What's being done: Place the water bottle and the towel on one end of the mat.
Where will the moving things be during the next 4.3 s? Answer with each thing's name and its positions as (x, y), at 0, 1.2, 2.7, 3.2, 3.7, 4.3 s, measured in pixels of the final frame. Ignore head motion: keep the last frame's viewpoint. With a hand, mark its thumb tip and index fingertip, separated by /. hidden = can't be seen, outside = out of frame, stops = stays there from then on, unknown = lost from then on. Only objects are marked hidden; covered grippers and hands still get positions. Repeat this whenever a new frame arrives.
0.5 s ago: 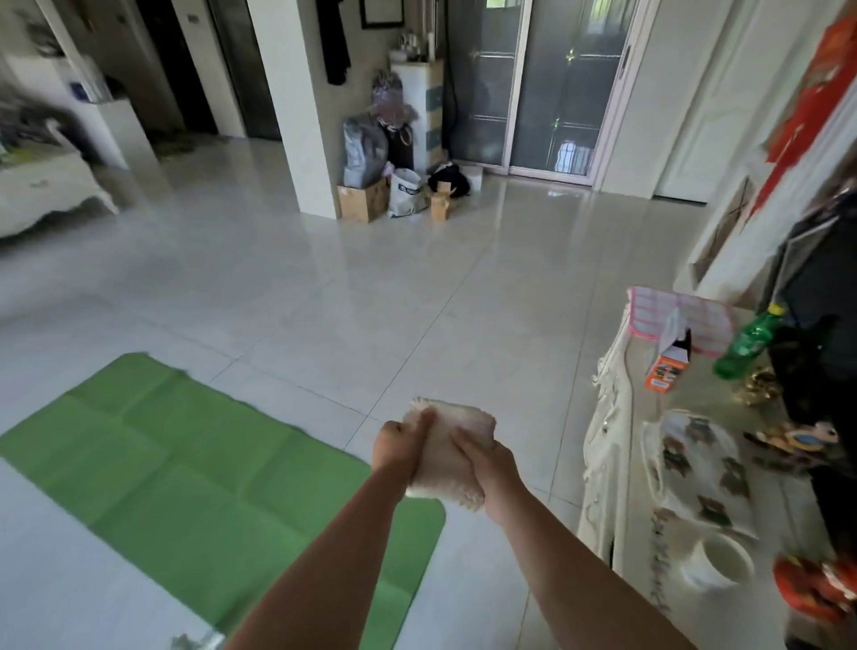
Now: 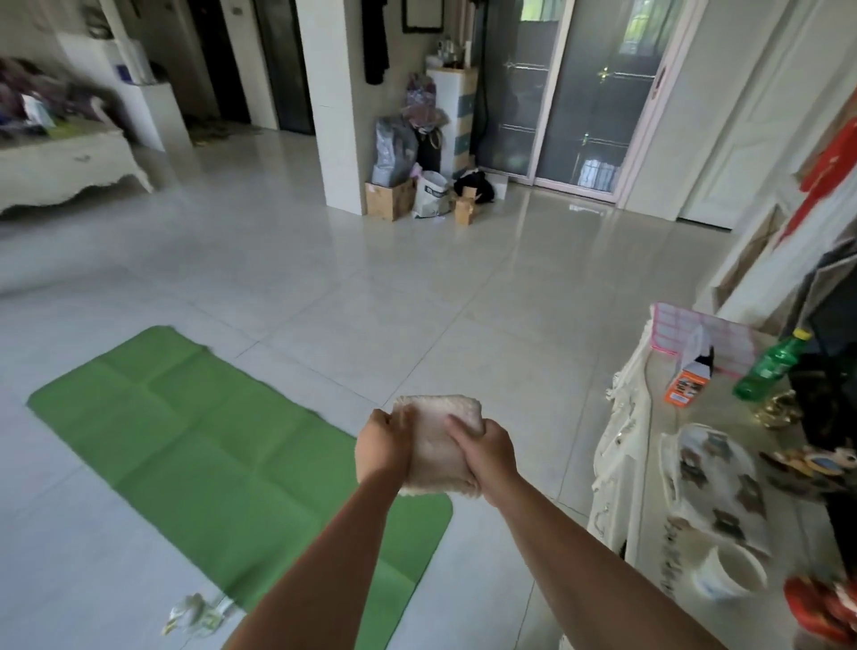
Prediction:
folded beige towel: (437, 442) outside outside (61, 558) (160, 590) (164, 594)
left hand: (400, 402)/(394, 428) outside outside (63, 545)/(61, 539) (162, 576)/(172, 556) (163, 579)/(176, 560)
right hand: (444, 415)/(453, 435) outside outside (73, 559)/(83, 569) (173, 584)/(185, 585) (178, 599)/(191, 592)

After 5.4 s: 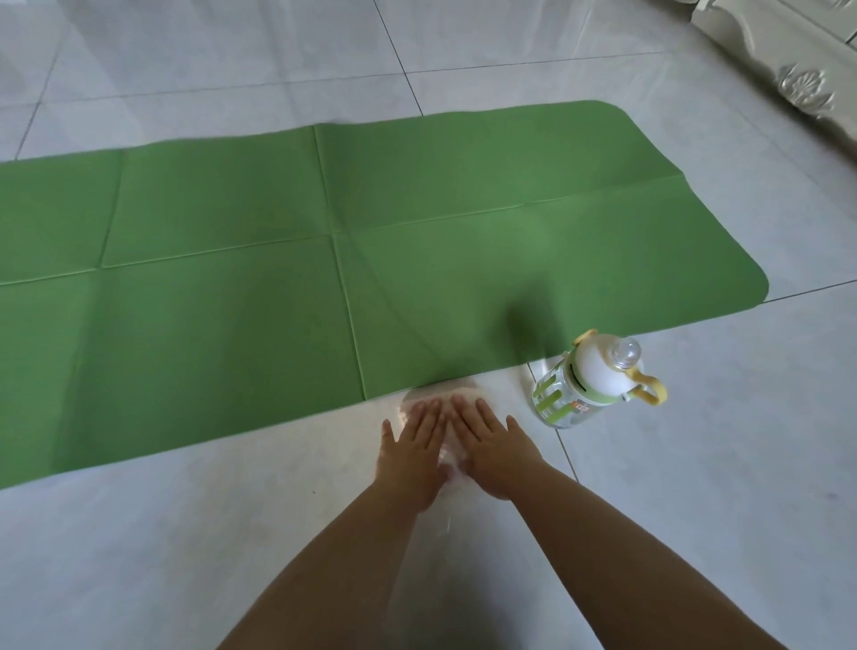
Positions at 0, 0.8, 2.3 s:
left hand: (451, 460)/(442, 405) (440, 453)/(413, 397) (421, 456)/(409, 405)
right hand: (461, 458)/(451, 407) (466, 451)/(483, 395) (482, 451)/(473, 392)

